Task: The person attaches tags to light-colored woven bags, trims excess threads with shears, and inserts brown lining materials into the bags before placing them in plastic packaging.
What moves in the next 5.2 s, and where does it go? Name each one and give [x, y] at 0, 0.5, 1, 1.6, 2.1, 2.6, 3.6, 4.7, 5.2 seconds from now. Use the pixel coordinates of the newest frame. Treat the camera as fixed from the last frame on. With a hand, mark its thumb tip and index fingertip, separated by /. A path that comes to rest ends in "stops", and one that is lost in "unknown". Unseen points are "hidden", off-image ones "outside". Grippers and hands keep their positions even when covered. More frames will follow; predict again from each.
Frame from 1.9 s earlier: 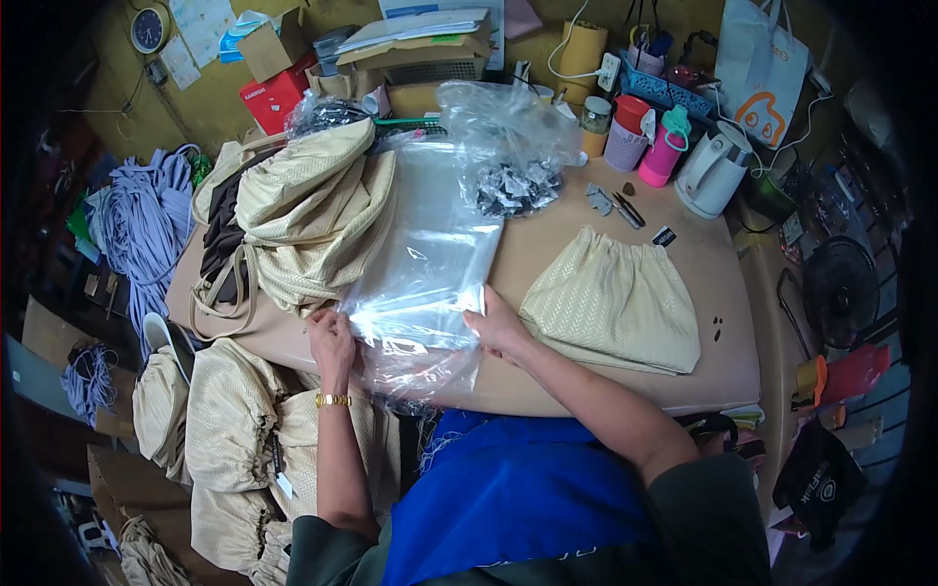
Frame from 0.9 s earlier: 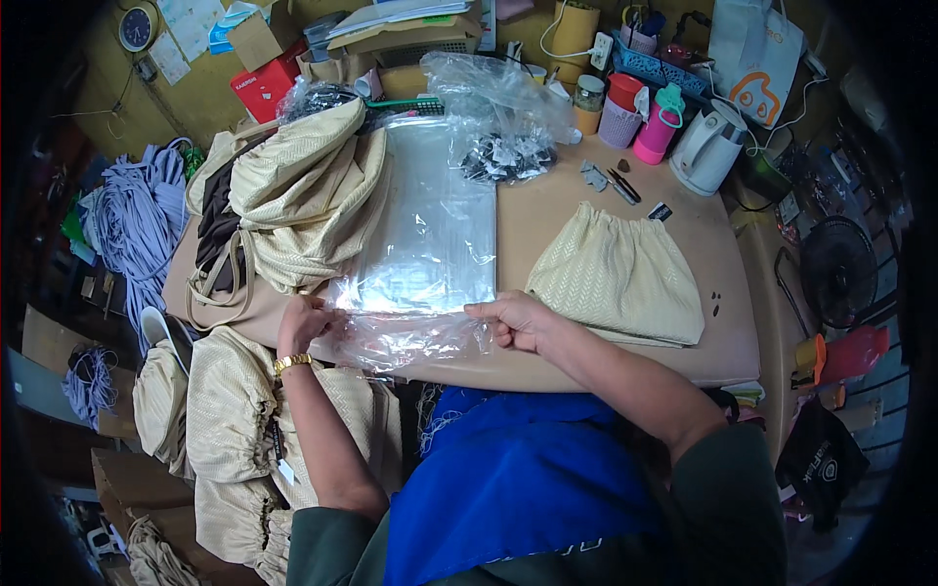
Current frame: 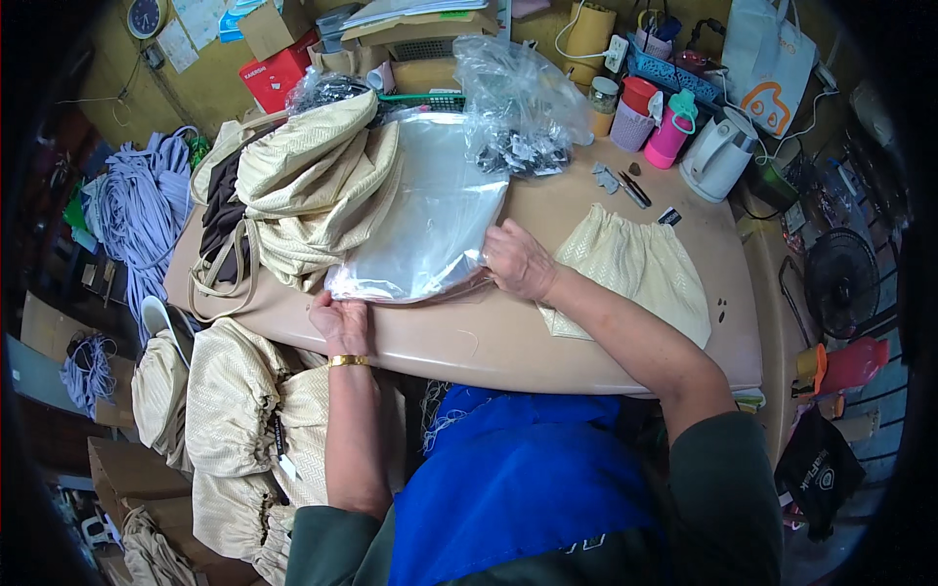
cream woven bag with black tag: [630, 275] [630, 275] [630, 275] [632, 281] [598, 310] [600, 307] [322, 476] [356, 425] [356, 425]
cream woven bag with brown lining and straps: hidden hidden hidden hidden hidden hidden hidden [257, 153] [95, 159]
left hand: [325, 285]/[337, 263] [314, 296]/[309, 293] [394, 299]/[363, 273] [547, 307]/[562, 261] [475, 346]/[497, 341] [533, 363]/[531, 310] [353, 540]/[326, 517] [281, 162]/[270, 158] unknown
right hand: [490, 260]/[486, 254] [475, 262]/[476, 248] [483, 308]/[468, 268] [681, 285]/[693, 261] [648, 324]/[656, 299] [622, 385]/[630, 333] [352, 383]/[336, 377] [640, 201]/[644, 194] [629, 194]/[635, 192]

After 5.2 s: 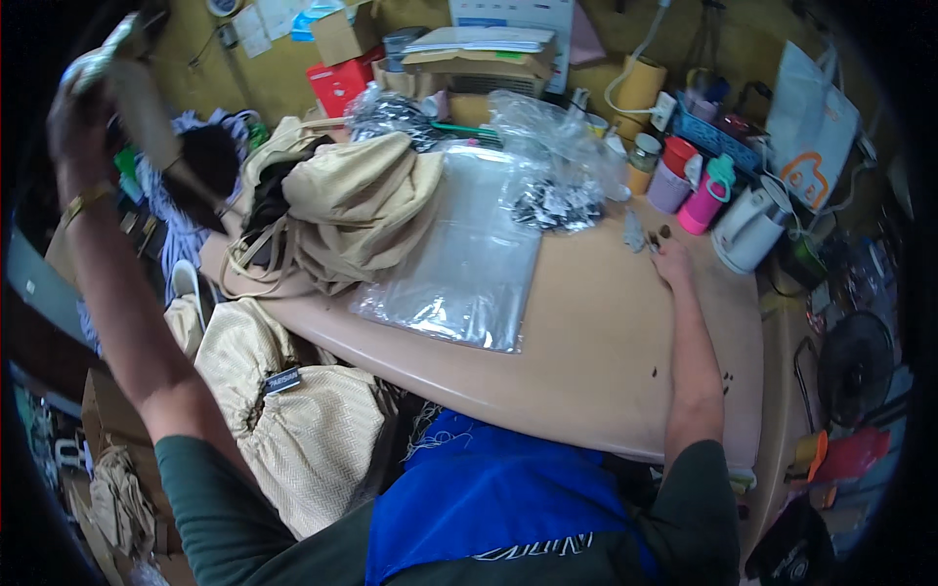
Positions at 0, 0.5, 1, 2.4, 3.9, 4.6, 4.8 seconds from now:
cream woven bag with brown lining and straps: [154, 125] [180, 309] [562, 320] [555, 309] [553, 310] [565, 289] [569, 293]
black thread snips: [655, 245] [645, 225] [699, 259] [536, 395] [534, 398] [583, 345] [614, 316]
left hand: [103, 81]/[114, 72] [146, 221]/[114, 196] [558, 345]/[559, 320] [508, 406]/[509, 385] [510, 387]/[515, 394] [526, 353]/[526, 367] [538, 343]/[535, 360]
right hand: [656, 254]/[663, 253] [640, 227]/[646, 232] [689, 265]/[688, 254] [526, 397]/[529, 388] [544, 402]/[553, 399] [567, 350]/[577, 330] [591, 332]/[598, 309]

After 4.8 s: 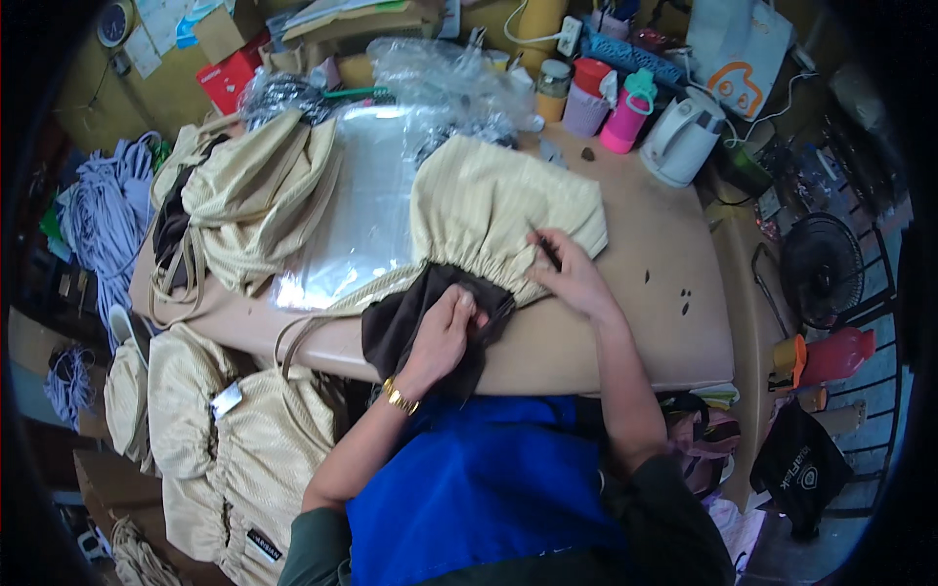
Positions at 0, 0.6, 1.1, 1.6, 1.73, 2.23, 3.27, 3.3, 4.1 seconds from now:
black thread snips: [547, 249] [497, 287] [450, 312] [466, 315] [454, 323] [360, 369] [579, 303] [567, 293] hidden
left hand: [470, 295]/[472, 314] [464, 398]/[448, 364] [385, 326]/[395, 304] [395, 320]/[403, 301] [380, 312]/[395, 304] [370, 323]/[387, 328] [434, 324]/[410, 322] [442, 319]/[418, 317] [438, 328]/[425, 321]
right hand: [528, 272]/[531, 246] [476, 299]/[482, 302] [431, 321]/[439, 318] [444, 321]/[452, 315] [441, 323]/[450, 302] [422, 342]/[415, 319] [561, 314]/[555, 318] [547, 304]/[540, 310] [466, 408]/[449, 411]

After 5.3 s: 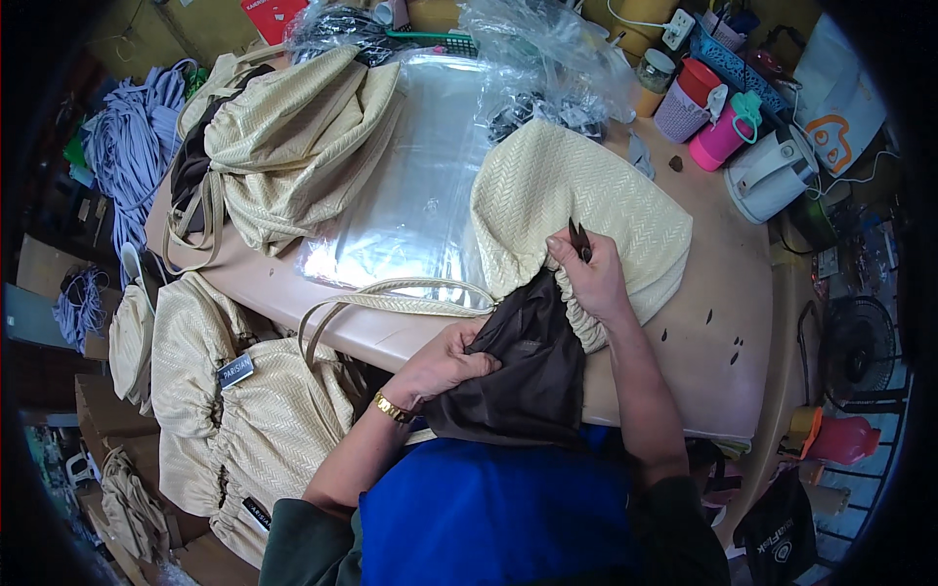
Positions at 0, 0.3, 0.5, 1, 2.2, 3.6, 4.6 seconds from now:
cream woven bag with brown lining and straps: [567, 237] [570, 238] [569, 241] [576, 263] [569, 274] [565, 265] [564, 261]
black thread snips: [579, 240] [570, 256] [575, 254] [701, 252] [700, 263] stops
left hand: [506, 361]/[521, 337] [503, 306]/[504, 322] [477, 287]/[495, 313] [389, 375]/[375, 359] [492, 310]/[502, 302] [471, 360]/[519, 308] [495, 354]/[515, 301]
right hand: [549, 237]/[552, 257] [539, 255]/[552, 270] [544, 256]/[556, 274] [700, 250]/[713, 240] [520, 437]/[522, 420] [576, 409]/[586, 411] [557, 357]/[569, 348]

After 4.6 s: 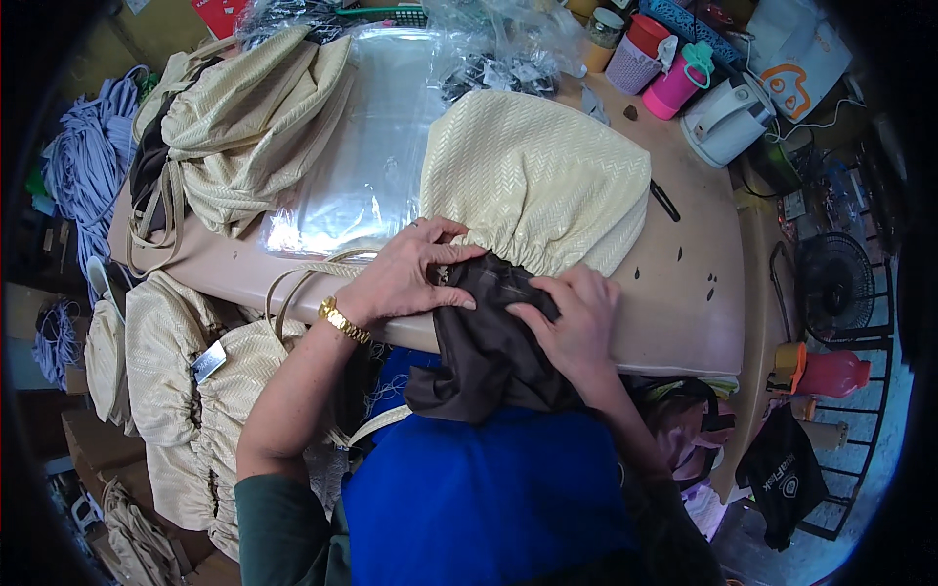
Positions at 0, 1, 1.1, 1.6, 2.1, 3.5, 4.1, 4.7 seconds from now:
left hand: [468, 305]/[482, 251] [449, 256]/[473, 234] [444, 253]/[472, 235] [465, 285]/[474, 275] [412, 290]/[414, 280] [410, 335]/[397, 321] [387, 321]/[394, 327] [461, 318]/[456, 304]
right hand: [532, 303]/[543, 292] [476, 357]/[461, 308] [497, 373]/[480, 327] [540, 367]/[533, 352] [543, 365]/[537, 357] [586, 362]/[578, 346] [592, 361]/[583, 345] [601, 368]/[583, 354]

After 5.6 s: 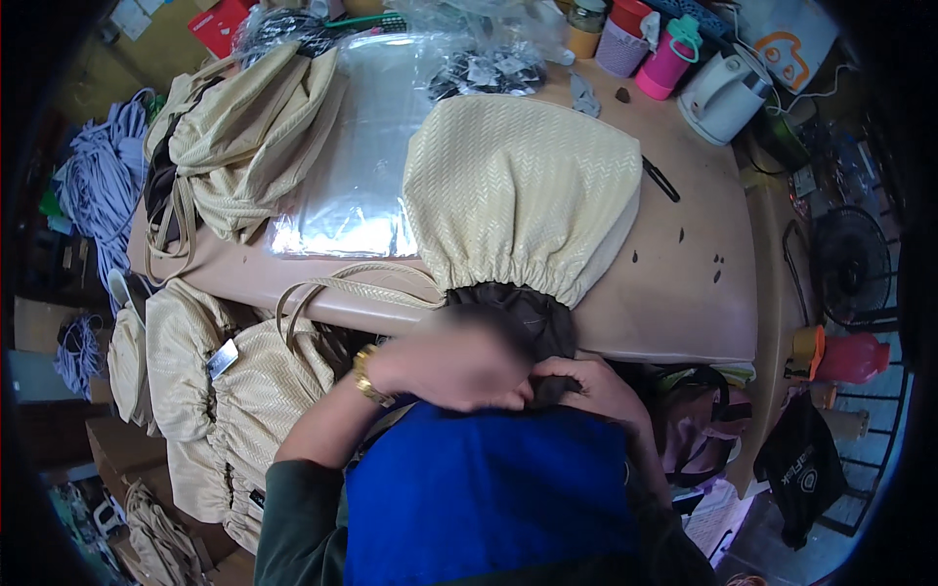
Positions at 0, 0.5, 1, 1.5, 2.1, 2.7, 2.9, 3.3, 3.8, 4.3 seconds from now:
cream woven bag with brown lining and straps: [520, 212] [536, 189] [534, 125] [533, 165] [462, 149] [473, 112] [493, 126] [479, 133] [534, 190] [529, 223]
black thread snips: [661, 180] [661, 180] [661, 180] [661, 180] [661, 180] [661, 180] [661, 180] [661, 180] [642, 165] [592, 342]
left hand: [522, 384]/[523, 372] [513, 231]/[535, 199] [593, 243]/[625, 230] [465, 170]/[510, 134] [506, 235]/[541, 185] [446, 126]/[510, 73] [465, 148]/[540, 99] [522, 163]/[548, 113] [530, 293]/[570, 272] [473, 341]/[453, 306]
right hand: [545, 401]/[533, 355] [539, 324]/[536, 301] [515, 126]/[510, 93] [465, 188]/[458, 157] [464, 167]/[459, 136] [463, 167]/[465, 161] [491, 190]/[479, 174] [491, 165]/[485, 151] [656, 171]/[661, 160] [579, 333]/[566, 336]

